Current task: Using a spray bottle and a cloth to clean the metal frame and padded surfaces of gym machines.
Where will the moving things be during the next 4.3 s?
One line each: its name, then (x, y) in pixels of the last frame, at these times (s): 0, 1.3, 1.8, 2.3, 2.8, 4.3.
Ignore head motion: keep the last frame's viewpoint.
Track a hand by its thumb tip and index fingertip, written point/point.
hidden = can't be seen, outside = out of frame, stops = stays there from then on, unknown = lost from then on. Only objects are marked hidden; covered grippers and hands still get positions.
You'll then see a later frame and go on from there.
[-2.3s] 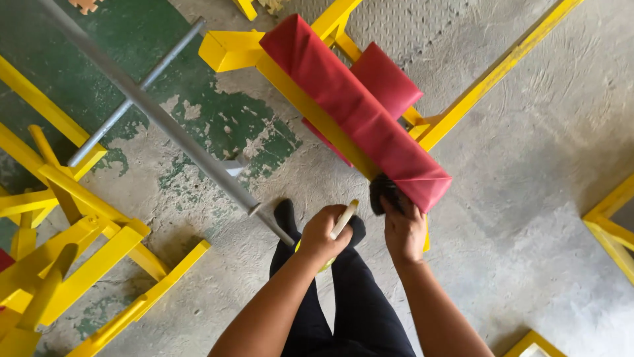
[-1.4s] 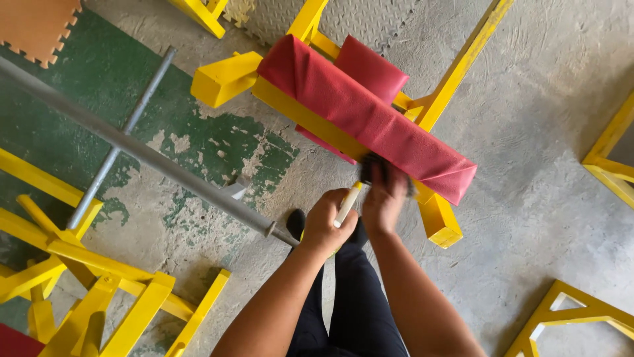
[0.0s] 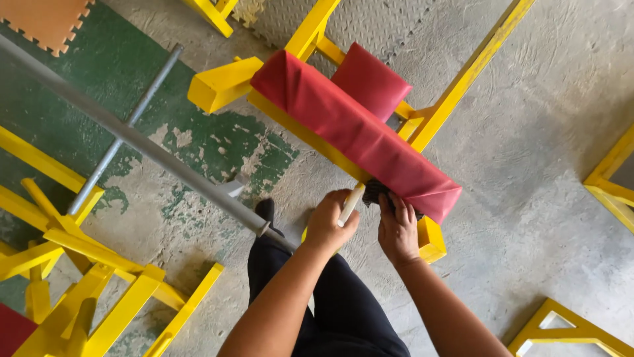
yellow spray bottle with white trigger head: (340, 218) (206, 153) (152, 149) (187, 151) (281, 164) (390, 170)
dark striped cloth: (381, 195) (259, 100) (174, 77) (246, 112) (348, 155) (475, 160)
left hand: (355, 211)/(351, 194) (218, 142)/(220, 126) (161, 133)/(163, 115) (199, 140)/(200, 122) (295, 159)/(301, 141) (407, 175)/(421, 160)
right hand: (385, 215)/(382, 194) (271, 129)/(261, 105) (179, 103)/(165, 82) (256, 126)/(245, 112) (357, 158)/(357, 142) (476, 161)/(500, 158)

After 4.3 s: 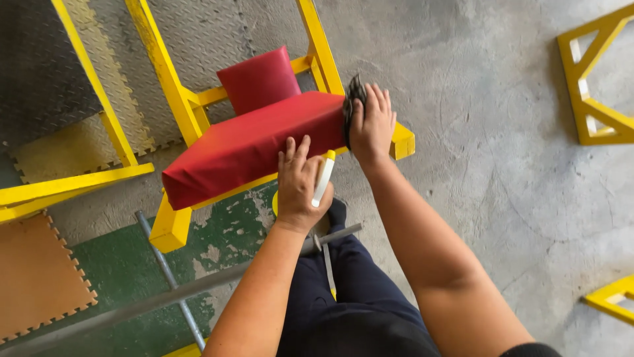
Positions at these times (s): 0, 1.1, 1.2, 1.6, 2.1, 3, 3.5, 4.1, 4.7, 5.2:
yellow spray bottle with white trigger head: (312, 190) (312, 200) (322, 203) (327, 186) (288, 211) (262, 225) (239, 230) (158, 286) (146, 303) (142, 307)
dark striped cloth: (354, 107) (365, 109) (375, 107) (341, 117) (351, 95) (310, 115) (307, 125) (121, 192) (105, 207) (120, 239)
left hand: (325, 180)/(321, 160) (332, 192)/(325, 167) (341, 193)/(335, 172) (336, 170)/(326, 166) (293, 196)/(285, 187) (259, 209)/(258, 202) (236, 212)/(232, 206) (151, 269)/(144, 259) (142, 288)/(134, 280) (129, 283)/(132, 284)
right hand: (355, 108)/(365, 86) (380, 87)/(369, 92) (395, 87)/(373, 87) (355, 119)/(360, 101) (354, 88)/(357, 86) (300, 135)/(302, 107) (304, 147)/(301, 117) (117, 221)/(98, 197) (112, 248)/(93, 235) (113, 228)/(120, 234)

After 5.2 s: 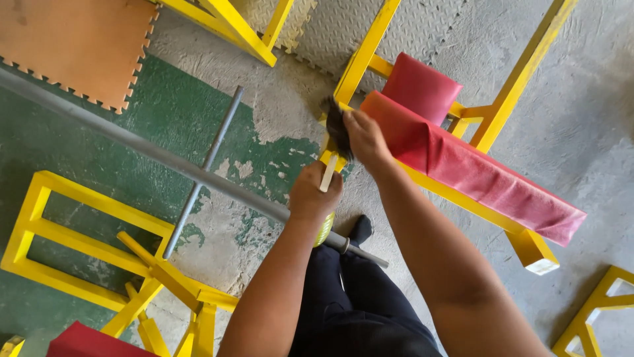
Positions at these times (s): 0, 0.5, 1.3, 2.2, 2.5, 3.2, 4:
yellow spray bottle with white trigger head: (323, 198) (311, 196) (301, 205) (299, 207) (311, 162) (314, 160) (408, 209)
dark striped cloth: (337, 127) (336, 121) (342, 124) (317, 164) (332, 120) (349, 146) (496, 209)
left hand: (338, 174)/(328, 173) (326, 175)/(321, 165) (313, 185)/(308, 179) (308, 187)/(304, 175) (332, 152)/(325, 138) (328, 139)/(327, 130) (430, 197)/(432, 183)
right hand: (346, 116)/(336, 123) (334, 121)/(340, 113) (332, 150)/(336, 148) (323, 191)/(313, 179) (336, 123)/(341, 121) (348, 144)/(350, 138) (497, 221)/(506, 194)

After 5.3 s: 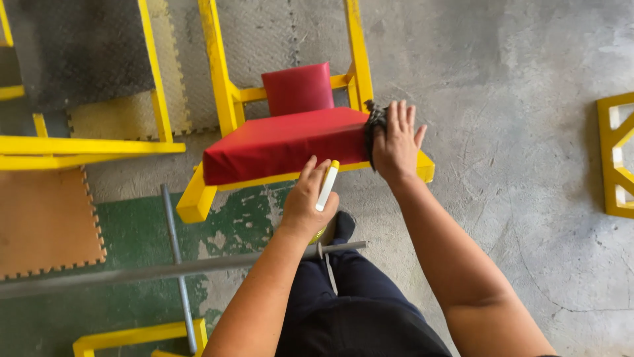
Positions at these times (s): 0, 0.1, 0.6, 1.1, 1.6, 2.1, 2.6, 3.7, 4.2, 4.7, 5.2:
yellow spray bottle with white trigger head: (321, 203) (308, 213) (214, 225) (294, 177) (301, 210) (306, 224) (310, 235) (206, 269) (198, 278) (201, 278) (225, 257)
dark striped cloth: (376, 127) (374, 126) (216, 154) (401, 128) (396, 154) (358, 174) (359, 184) (330, 188) (197, 199) (220, 193) (316, 191)
large red padded backrest: (295, 144) (295, 144) (295, 144) (310, 147) (311, 149) (312, 155) (312, 154) (263, 164) (244, 165) (256, 167) (269, 153)
left hand: (331, 195)/(326, 161) (317, 198)/(310, 168) (214, 207)/(197, 185) (308, 171)/(308, 143) (323, 200)/(320, 176) (324, 214)/(320, 197) (326, 228)/(323, 215) (211, 258)/(206, 234) (206, 271)/(205, 252) (215, 268)/(208, 249) (231, 247)/(231, 232)
right hand: (374, 132)/(389, 104) (360, 134)/(375, 106) (215, 182)/(198, 159) (400, 127)/(404, 109) (401, 158)/(399, 145) (356, 193)/(354, 173) (350, 207)/(349, 185) (326, 211)/(318, 187) (196, 218)/(199, 215) (222, 212)/(215, 194) (309, 213)/(308, 189)

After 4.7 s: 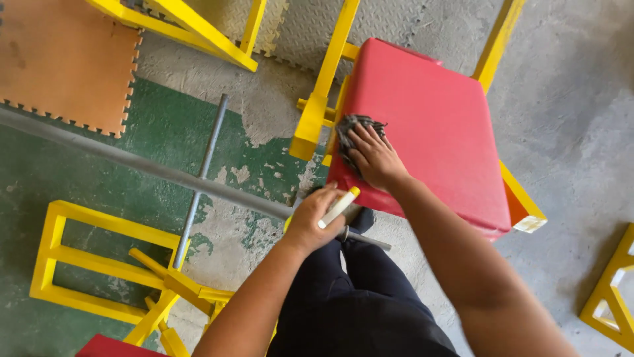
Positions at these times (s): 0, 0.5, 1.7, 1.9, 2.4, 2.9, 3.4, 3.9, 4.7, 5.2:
yellow spray bottle with white trigger head: (322, 216) (351, 207) (366, 213) (387, 216) (381, 229) (410, 235) (412, 231) (356, 212) (330, 205) (365, 211)
dark striped cloth: (359, 137) (447, 186) (432, 158) (476, 185) (422, 182) (481, 214) (487, 213) (449, 196) (464, 185) (406, 200)
large red padded backrest: (420, 134) (440, 126) (448, 128) (445, 131) (445, 128) (457, 128) (449, 127) (440, 128) (429, 125) (446, 129)
left hand: (341, 213)/(342, 192) (363, 202)/(366, 186) (385, 209)/(382, 196) (400, 213)/(396, 201) (395, 221)/(388, 213) (426, 233)/(427, 223) (439, 226)/(420, 223) (371, 200)/(359, 187) (339, 195)/(337, 185) (379, 209)/(377, 198)
right hand: (351, 157)/(349, 134) (428, 203)/(438, 179) (420, 173)/(430, 159) (467, 194)/(475, 190) (415, 201)/(420, 189) (462, 234)/(480, 216) (473, 224)/(490, 214) (450, 210)/(448, 199) (452, 198)/(458, 187) (406, 218)/(404, 204)

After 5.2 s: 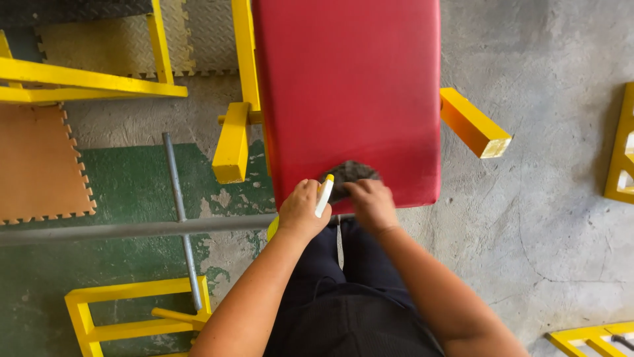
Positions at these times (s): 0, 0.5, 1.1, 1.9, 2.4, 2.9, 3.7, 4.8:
yellow spray bottle with white trigger head: (309, 210) (358, 208) (387, 206) (387, 207) (370, 200) (359, 191) (299, 220) (275, 227)
dark striped cloth: (350, 178) (426, 180) (439, 164) (422, 188) (387, 134) (424, 127) (354, 132) (264, 112)
large red padded backrest: (351, 95) (360, 98) (363, 96) (363, 95) (359, 95) (367, 96) (362, 97) (341, 98)
left hand: (322, 202)/(317, 192) (376, 201)/(367, 196) (403, 199)/(395, 190) (394, 197)/(386, 191) (379, 187)/(370, 179) (367, 174)/(354, 170) (298, 206)/(293, 202) (275, 211)/(268, 200)
right hand: (357, 196)/(349, 184) (429, 193)/(426, 181) (444, 177)/(440, 164) (427, 201)/(417, 192) (396, 151)/(390, 139) (415, 140)/(423, 133) (354, 153)/(356, 137) (276, 125)/(266, 124)

